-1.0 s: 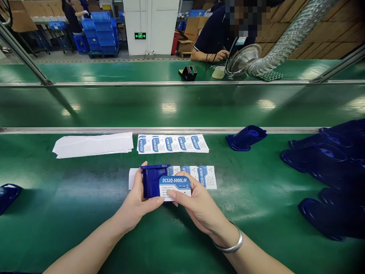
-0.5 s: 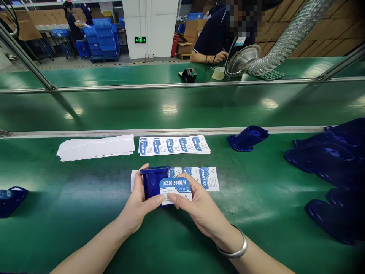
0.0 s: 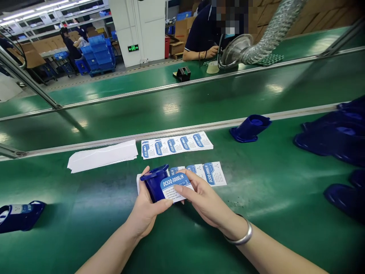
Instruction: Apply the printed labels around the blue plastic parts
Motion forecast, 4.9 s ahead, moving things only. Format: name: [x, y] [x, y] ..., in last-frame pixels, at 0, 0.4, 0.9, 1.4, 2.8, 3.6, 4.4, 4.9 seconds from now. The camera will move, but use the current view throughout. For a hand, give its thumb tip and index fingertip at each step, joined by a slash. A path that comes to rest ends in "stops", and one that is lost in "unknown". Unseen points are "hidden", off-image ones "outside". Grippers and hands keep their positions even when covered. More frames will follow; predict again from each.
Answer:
blue plastic housing: [157, 185] [152, 180] [157, 185] [165, 189] [177, 196] [176, 192] [171, 202] [170, 198]
blue and white printed label: [177, 187] [170, 182] [173, 192] [173, 197] [174, 198] [173, 194] [166, 204] [166, 201]
left hand: [172, 198]/[149, 168] [158, 185]/[151, 168] [163, 195]/[155, 173] [165, 201]/[161, 176] [163, 184]/[182, 189] [180, 211]/[174, 179] [175, 201]/[172, 186] [173, 200]/[169, 183]
right hand: [174, 183]/[173, 180] [184, 175]/[182, 170] [183, 183]/[194, 193] [186, 182]/[197, 198] [187, 175]/[179, 167] [189, 177]/[182, 165] [185, 207]/[176, 180] [184, 199]/[174, 176]

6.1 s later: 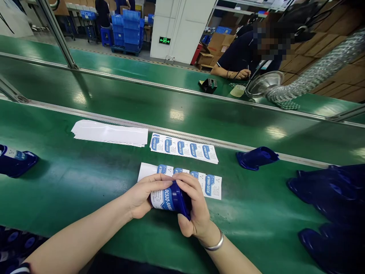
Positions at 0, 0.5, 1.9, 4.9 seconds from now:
blue plastic housing: [171, 198] [172, 195] [181, 183] hidden
blue plastic housing: [257, 158] [257, 158] [257, 158] [266, 138]
blue and white printed label: [163, 199] [166, 194] [178, 183] hidden
left hand: [174, 181]/[175, 179] [178, 189]/[173, 177] [179, 202]/[174, 167] unknown
right hand: [180, 213]/[178, 182] [182, 207]/[181, 179] [203, 176]/[192, 165] [252, 139]/[329, 128]

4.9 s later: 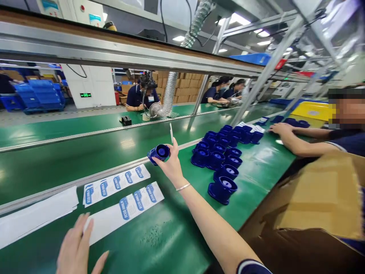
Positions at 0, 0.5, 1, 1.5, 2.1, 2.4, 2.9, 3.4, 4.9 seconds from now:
blue plastic housing: [160, 155] [73, 236] [80, 245] [86, 239] [92, 239] [94, 240] [97, 238] stops
blue and white printed label: [172, 133] [117, 221] [120, 218] [122, 214] [120, 234] [121, 236] [119, 233] [119, 233] [121, 231]
right hand: [154, 158]/[173, 139] [119, 233]/[122, 214] [119, 217]/[122, 200] [120, 217]/[124, 215] [113, 236]/[121, 235] [112, 242]/[122, 236] [111, 239]/[118, 235] [110, 240]/[119, 235] [112, 237]/[118, 230]

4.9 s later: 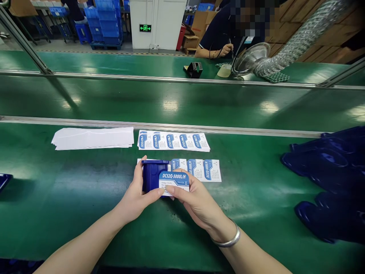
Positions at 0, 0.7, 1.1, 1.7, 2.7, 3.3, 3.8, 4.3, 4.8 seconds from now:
blue plastic housing: [155, 177] [155, 179] [153, 176] [148, 171] [157, 183] [168, 188] [167, 186] [168, 185] [161, 192]
blue and white printed label: [174, 183] [173, 184] [171, 181] [166, 175] [160, 190] [165, 190] [164, 187] [164, 188] [157, 197]
left hand: [162, 185]/[147, 157] [159, 179]/[148, 158] [163, 182]/[150, 160] [155, 174]/[148, 158] [151, 183]/[158, 171] [157, 172]/[177, 186] [163, 181]/[165, 175] [164, 181]/[166, 170] [161, 181]/[164, 176]
right hand: [168, 185]/[169, 180] [166, 186]/[168, 180] [168, 180]/[167, 175] [184, 169]/[184, 166] [177, 175]/[170, 170] [186, 168]/[170, 160] [182, 167]/[175, 158] [184, 180]/[180, 159] [177, 194]/[168, 170]

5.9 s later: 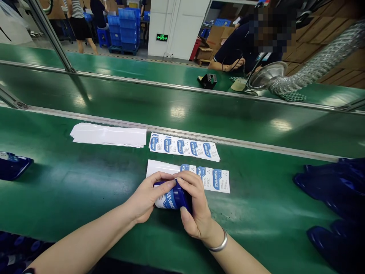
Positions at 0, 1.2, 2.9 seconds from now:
blue plastic housing: [173, 196] [173, 185] [15, 180]
blue and white printed label: [165, 198] [167, 185] hidden
left hand: [176, 180]/[175, 179] [177, 180]/[170, 171] [20, 175]/outside
right hand: [181, 206]/[177, 181] [189, 182]/[183, 167] unknown

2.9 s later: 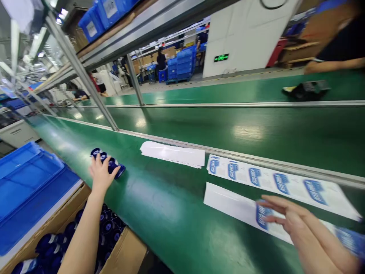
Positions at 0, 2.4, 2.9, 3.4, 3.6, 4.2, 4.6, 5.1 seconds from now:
blue plastic housing: [116, 168] hidden hidden hidden hidden [121, 163] stops
blue plastic housing: hidden hidden hidden [223, 187] [225, 196] [237, 198] [243, 197] [251, 208]
blue and white printed label: [269, 217] hidden hidden [347, 179] [327, 198] [295, 216] [288, 229] [308, 241]

